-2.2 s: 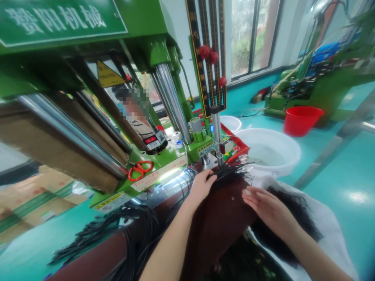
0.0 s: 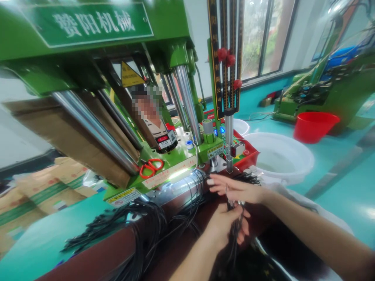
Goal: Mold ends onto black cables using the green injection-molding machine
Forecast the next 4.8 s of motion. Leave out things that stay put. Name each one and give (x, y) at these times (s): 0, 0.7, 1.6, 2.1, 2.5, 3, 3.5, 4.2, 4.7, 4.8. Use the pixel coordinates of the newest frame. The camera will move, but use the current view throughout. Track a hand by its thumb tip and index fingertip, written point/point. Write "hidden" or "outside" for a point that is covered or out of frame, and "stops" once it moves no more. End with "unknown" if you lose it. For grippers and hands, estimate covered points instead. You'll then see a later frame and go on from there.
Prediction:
bunch of black cables: (236, 222) (227, 215) (223, 215) (229, 220) (230, 220) (229, 227) (221, 224) (222, 224) (220, 221) (219, 221)
metal connector holder bar: hidden hidden (221, 184) (228, 185) (227, 187) (229, 188) (228, 189) (227, 193) stops
left hand: (242, 204)/(247, 215) (230, 194)/(234, 204) (230, 197)/(227, 204) (241, 203)/(237, 211) (237, 201)/(235, 210) (236, 201)/(234, 209) (224, 194)/(224, 202) (223, 194)/(225, 203) (220, 193)/(218, 201) (220, 193)/(218, 201)
right hand: (228, 192)/(213, 175) (212, 184)/(207, 191) (237, 194)/(231, 194) (241, 194)/(234, 191) (239, 197)/(233, 192) (242, 197)/(234, 192) (239, 198)/(233, 192) (238, 202)/(231, 194) stops

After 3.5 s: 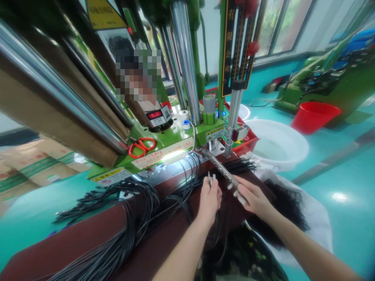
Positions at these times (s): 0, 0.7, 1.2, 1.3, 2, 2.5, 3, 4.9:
bunch of black cables: (216, 207) (217, 207) (215, 204) (214, 204) (205, 204) (208, 203) (207, 203) (209, 191)
metal connector holder bar: (226, 174) (224, 178) (225, 178) (225, 178) (225, 179) (222, 178) (223, 177) (209, 168)
left hand: (221, 178)/(220, 186) (221, 179)/(221, 187) (217, 177)/(214, 185) (218, 178)/(214, 185) (200, 171)/(202, 178) (211, 173)/(210, 182) (201, 171)/(204, 188) (200, 201)/(202, 198)
right hand: (237, 183)/(229, 177) (235, 187)/(227, 178) (237, 186)/(228, 179) (237, 186)/(228, 179) (237, 186)/(229, 180) (237, 189)/(229, 181) (238, 188)/(230, 180) (218, 168)/(215, 170)

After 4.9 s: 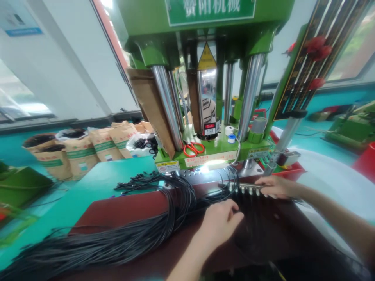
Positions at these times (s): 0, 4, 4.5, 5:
bunch of black cables: (243, 209) (233, 189) stops
bunch of black cables: (229, 178) (225, 169) (225, 167) (227, 181)
left hand: (240, 213)/(240, 212) (225, 161)/(226, 160) (222, 157)/(224, 155) (227, 168)/(230, 170)

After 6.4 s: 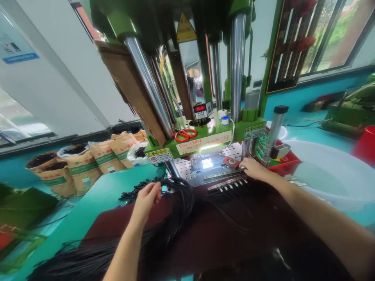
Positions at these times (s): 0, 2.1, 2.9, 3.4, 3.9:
bunch of black cables: (229, 205) (228, 178) stops
metal connector holder bar: (226, 183) (221, 161) (212, 162) stops
left hand: (163, 183)/(163, 192) (211, 157)/(216, 159) (198, 164)/(199, 161) (206, 160)/(204, 160) (205, 158)/(206, 157)

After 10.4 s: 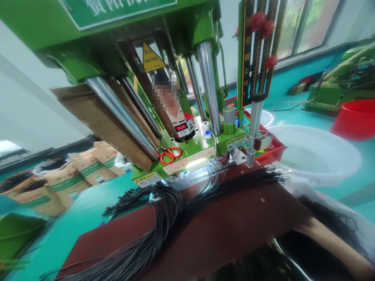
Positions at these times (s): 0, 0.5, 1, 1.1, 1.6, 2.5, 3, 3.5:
bunch of black cables: hidden hidden (247, 169) (247, 172) (242, 165) (247, 217) (256, 217) (253, 210)

